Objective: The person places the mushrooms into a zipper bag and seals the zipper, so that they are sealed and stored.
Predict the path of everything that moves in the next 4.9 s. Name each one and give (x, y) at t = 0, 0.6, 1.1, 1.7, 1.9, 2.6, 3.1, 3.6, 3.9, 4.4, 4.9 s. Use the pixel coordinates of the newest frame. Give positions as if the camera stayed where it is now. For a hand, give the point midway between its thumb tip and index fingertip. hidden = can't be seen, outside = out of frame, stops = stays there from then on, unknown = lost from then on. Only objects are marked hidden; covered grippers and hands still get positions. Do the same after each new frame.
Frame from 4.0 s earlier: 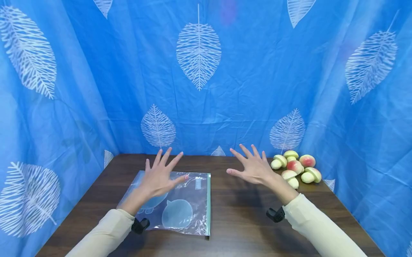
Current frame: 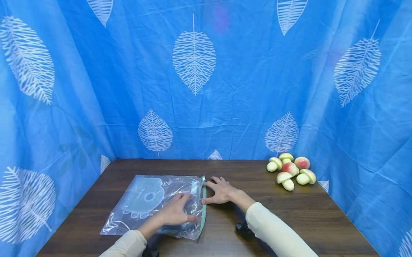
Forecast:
clear zipper bag with green zip: (157, 206) (157, 206) (157, 206) (156, 206) (156, 205) (155, 202) (151, 200) (150, 198) (149, 198) (147, 196) (144, 196)
left hand: (197, 208) (199, 212) (198, 217) (193, 210) (193, 208) (188, 202) (184, 199) (182, 195) (180, 195) (178, 192) (175, 190)

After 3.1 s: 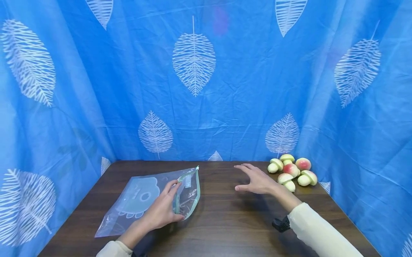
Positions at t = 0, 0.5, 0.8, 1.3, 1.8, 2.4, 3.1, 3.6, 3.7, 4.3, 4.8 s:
clear zipper bag with green zip: (151, 201) (150, 200) (149, 199) (147, 198) stops
toy mushroom with pink cap: (286, 181) (286, 181) (286, 181) (286, 181) (286, 181) (286, 181) (288, 180) (274, 173) (270, 172) (255, 168) (244, 167)
left hand: (185, 201) (182, 197) (180, 196) (178, 193) stops
right hand: (236, 178) (258, 175) (270, 175) (282, 178) (292, 180) (291, 187) (292, 182) (278, 176) (274, 175) (259, 170) (248, 168)

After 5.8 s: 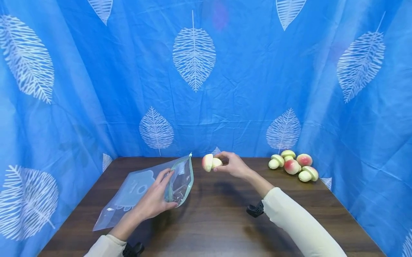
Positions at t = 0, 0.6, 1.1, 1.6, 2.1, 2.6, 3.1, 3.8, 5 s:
clear zipper bag with green zip: (147, 193) (148, 191) (147, 192) (146, 190) (148, 190) (147, 185) (146, 181) (146, 178) (146, 177)
toy mushroom with pink cap: (211, 163) (190, 164) (185, 166) (179, 165) (178, 166) (174, 163) (168, 164) (162, 164) (123, 181)
left hand: (178, 188) (178, 185) (179, 184) (178, 181) (177, 179) (172, 174) (168, 172) (163, 170) (161, 169)
right hand: (215, 165) (194, 165) (188, 167) (182, 163) (183, 162) (201, 159) (221, 157) (243, 157) (275, 156)

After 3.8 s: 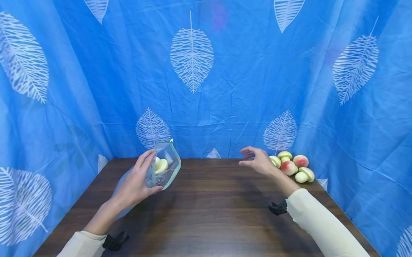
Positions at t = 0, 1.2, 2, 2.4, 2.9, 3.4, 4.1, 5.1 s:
toy mushroom with pink cap: (160, 166) (119, 183) (119, 183) hidden hidden hidden hidden hidden
toy mushroom with pink cap: (305, 175) (305, 175) (305, 175) (305, 175) (305, 175) (304, 176) (308, 170) (282, 161)
right hand: (241, 158) (273, 157) (291, 160) (300, 165) (308, 171) (310, 174) (314, 168) (286, 160)

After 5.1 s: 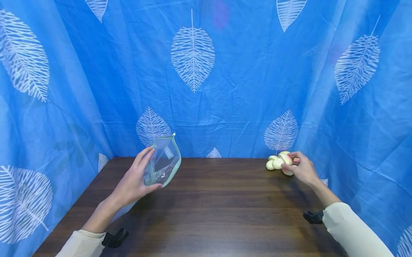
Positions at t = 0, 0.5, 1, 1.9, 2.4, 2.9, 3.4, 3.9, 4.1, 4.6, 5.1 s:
toy mushroom with pink cap: (283, 161) (262, 163) (252, 162) (229, 156) (208, 146) (191, 146) (175, 155) (169, 158) (156, 175) hidden hidden
right hand: (287, 160) (267, 161) (255, 161) (232, 155) (211, 145) (192, 144) (175, 151) (173, 150) (176, 150) (194, 150) (215, 146)

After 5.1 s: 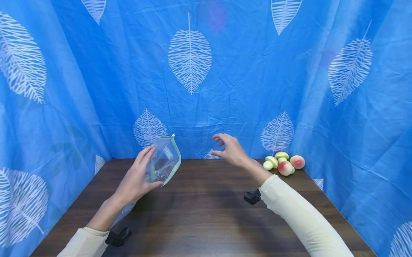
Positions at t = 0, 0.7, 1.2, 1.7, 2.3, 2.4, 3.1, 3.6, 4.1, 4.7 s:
toy mushroom with pink cap: (286, 168) (286, 168) (286, 168) (286, 168) (286, 168) (286, 168) (286, 168) (292, 171) (287, 167) (275, 164)
right hand: (212, 146) (240, 146) (260, 147) (272, 149) (285, 156) (287, 159) (289, 169) (293, 170) (288, 167) (276, 164)

